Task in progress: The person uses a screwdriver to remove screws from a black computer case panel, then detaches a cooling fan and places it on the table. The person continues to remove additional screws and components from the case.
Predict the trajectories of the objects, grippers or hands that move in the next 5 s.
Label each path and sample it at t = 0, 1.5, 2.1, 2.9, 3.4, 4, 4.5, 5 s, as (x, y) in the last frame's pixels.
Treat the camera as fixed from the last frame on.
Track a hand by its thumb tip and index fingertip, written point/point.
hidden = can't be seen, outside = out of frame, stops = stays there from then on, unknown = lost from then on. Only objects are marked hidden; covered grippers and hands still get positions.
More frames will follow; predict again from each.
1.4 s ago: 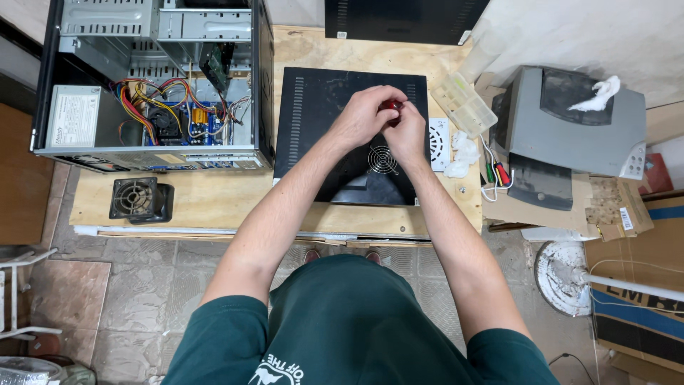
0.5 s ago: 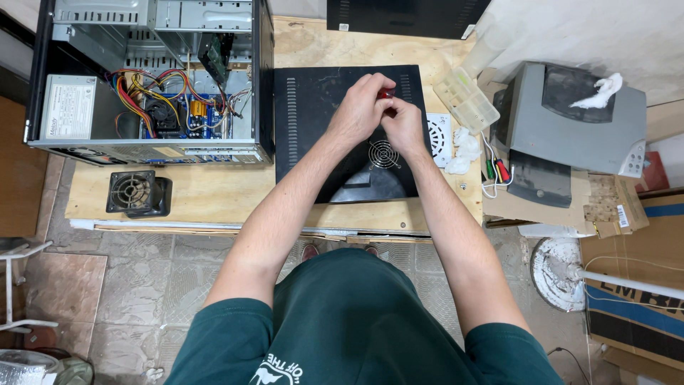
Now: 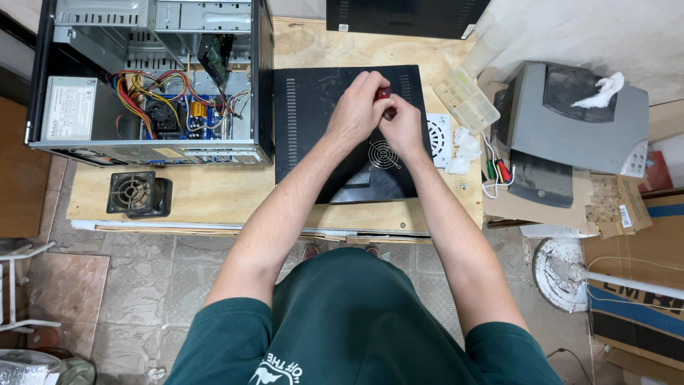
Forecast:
red-handled screwdriver: (384, 95) (384, 94) (384, 97) (390, 98) (391, 102) (367, 95) (339, 102) (365, 137)
small metal screw: hidden hidden hidden hidden hidden (379, 129) (376, 130) (422, 148)
left hand: (393, 101)/(385, 84) (391, 101)/(386, 86) (393, 100)/(393, 92) (392, 104)/(396, 83) (386, 101)/(395, 82) (376, 101)/(372, 83) (329, 86)/(323, 75) (337, 122)/(333, 129)
right hand: (373, 114)/(371, 111) (379, 107)/(379, 98) (373, 111)/(372, 109) (392, 110)/(385, 89) (387, 109)/(381, 96) (379, 132)/(375, 118) (375, 138)/(379, 121) (423, 148)/(425, 142)

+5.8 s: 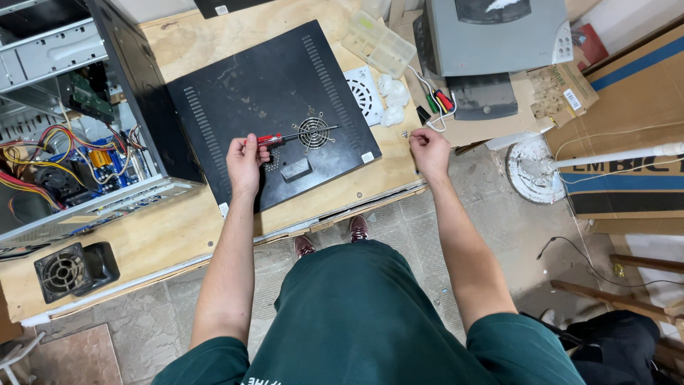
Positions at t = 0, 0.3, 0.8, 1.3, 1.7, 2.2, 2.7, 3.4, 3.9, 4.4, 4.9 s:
red-handled screwdriver: (286, 138) (286, 137) (287, 138) (282, 135) (272, 123) (312, 97) (320, 95) (331, 93) (337, 102) (346, 107) (338, 104)
left hand: (250, 133)/(254, 141) (250, 134)/(255, 142) (252, 134)/(256, 142) (244, 130)/(251, 138) (239, 114)/(239, 118) (318, 91)/(309, 74) (329, 90)/(322, 71) (338, 93)/(333, 72) (332, 102)/(350, 93) (339, 109)/(357, 103) (336, 98)/(346, 92)
right hand: (413, 139)/(412, 132) (406, 141)/(404, 134) (406, 141)/(405, 134) (385, 121)/(382, 114) (325, 130)/(318, 124) (331, 131)/(325, 127) (330, 131)/(326, 127) (336, 109)/(329, 97) (330, 111)/(335, 84) (336, 116)/(334, 105) (328, 107)/(324, 102)

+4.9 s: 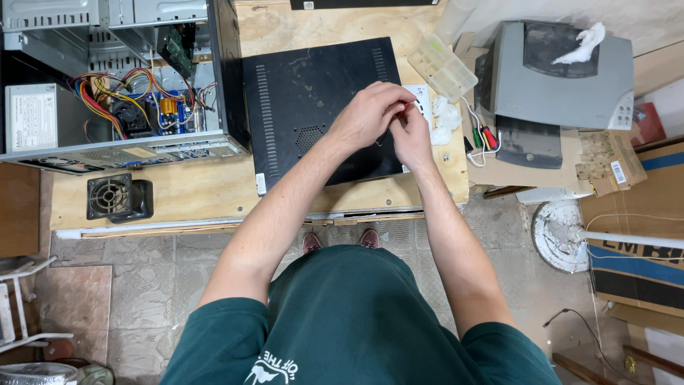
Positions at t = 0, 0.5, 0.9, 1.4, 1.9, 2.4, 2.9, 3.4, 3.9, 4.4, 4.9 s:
left hand: (403, 105)/(415, 101) (405, 107)/(411, 103) (401, 112)/(408, 103) (407, 110)/(405, 99) (409, 113)/(412, 106) (402, 106)/(396, 97) (406, 111)/(400, 105) (405, 112)/(409, 97) (405, 112)/(402, 103) (412, 120)/(408, 90) (404, 118)/(398, 110)
right hand: (390, 113)/(388, 108) (384, 100)/(379, 95) (388, 105)/(384, 104) (379, 104)/(388, 99) (379, 113)/(382, 111) (389, 109)/(390, 119) (386, 119)/(388, 101) (384, 123)/(392, 96) (385, 125)/(391, 96) (385, 128)/(386, 116) (389, 127)/(393, 109)

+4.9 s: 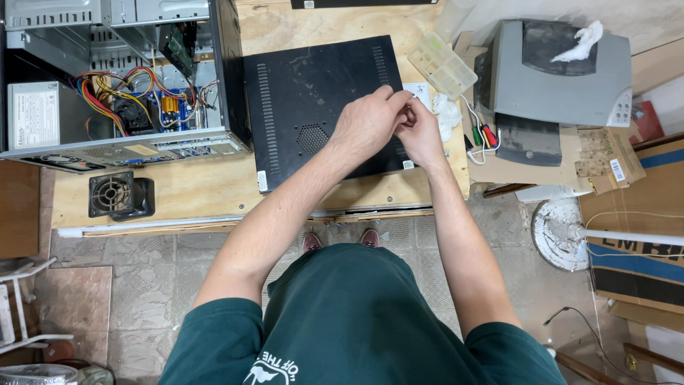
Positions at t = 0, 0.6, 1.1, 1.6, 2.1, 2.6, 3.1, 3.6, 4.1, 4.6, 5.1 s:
red-handled screwdriver: (402, 113) (376, 97) (371, 94) (341, 115) (345, 119) (346, 120) (355, 93) (345, 91) (347, 90) (356, 103) (360, 102)
small metal screw: hidden (379, 141) (399, 130) (449, 138) (449, 154) (449, 153) hidden hidden hidden hidden hidden
left hand: (406, 116)/(401, 108) (390, 98)/(374, 92) (364, 80)/(358, 80) (313, 96)/(316, 97) (312, 100)/(316, 103) (314, 99)/(318, 102) (348, 80)/(346, 75) (357, 92)/(355, 80) (358, 92)/(356, 81) (358, 101)/(370, 91) (367, 104)/(368, 95)
right hand: (390, 126)/(395, 107) (382, 142)/(382, 130) (398, 132)/(399, 127) (451, 143)/(448, 133) (450, 161)/(453, 151) (450, 155)/(455, 146) (378, 126)/(372, 115) (346, 132)/(346, 134) (346, 133)/(346, 135) (349, 137)/(350, 135) (355, 116)/(355, 113)

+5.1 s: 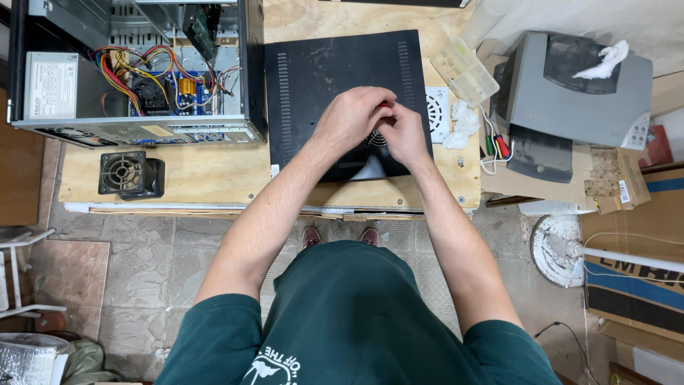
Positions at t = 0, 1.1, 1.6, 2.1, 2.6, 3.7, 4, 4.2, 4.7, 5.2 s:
red-handled screwdriver: (383, 107) (379, 106) (381, 105) (376, 106) (362, 108) (328, 109) (356, 111) (345, 111) (335, 117) (334, 117)
small metal screw: hidden hidden hidden hidden (366, 148) (381, 139) (424, 141) (457, 156) (467, 171) (464, 168)
left hand: (391, 111)/(392, 101) (389, 112)/(382, 103) (395, 113)/(381, 98) (391, 113)/(378, 96) (380, 112)/(368, 97) (329, 101)/(313, 93) (348, 140)/(342, 128) (342, 142)/(343, 120) (323, 144)/(321, 134) (323, 143)/(321, 134)
right hand: (374, 120)/(375, 117) (371, 125)/(375, 110) (374, 124)/(379, 101) (375, 125)/(376, 100) (367, 149)/(364, 140) (382, 141)/(380, 133) (426, 147)/(423, 140) (457, 162)/(457, 154) (466, 176)/(468, 170) (465, 174)/(468, 169)

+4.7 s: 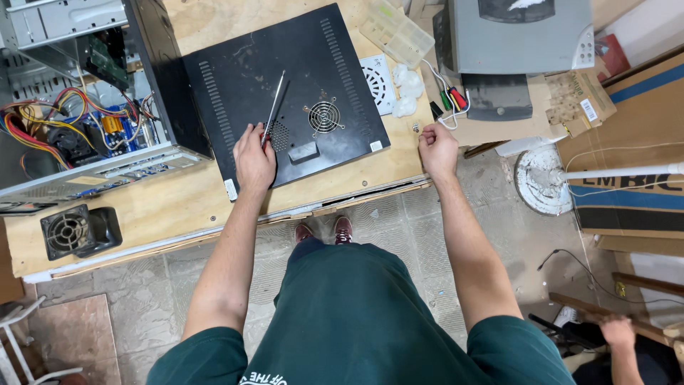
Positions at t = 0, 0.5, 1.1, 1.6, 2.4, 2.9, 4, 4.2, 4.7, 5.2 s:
round wire fan grille: (324, 115) (324, 115) (324, 115) (323, 118) (323, 118) (344, 128) (409, 150) stops
crumpled white tissue: (407, 91) (407, 91) (407, 91) (407, 91) (407, 91) (407, 91) (407, 91) (407, 91) (408, 86) (368, 35)
right hand: (422, 138)/(423, 132) (421, 136)/(422, 130) (384, 109)/(388, 96) (324, 138)/(310, 103) (325, 142)/(307, 95) (336, 131)/(338, 118) (413, 148)/(429, 149) (411, 141)/(425, 139) (412, 97)/(422, 75) (380, 47)/(377, 38)

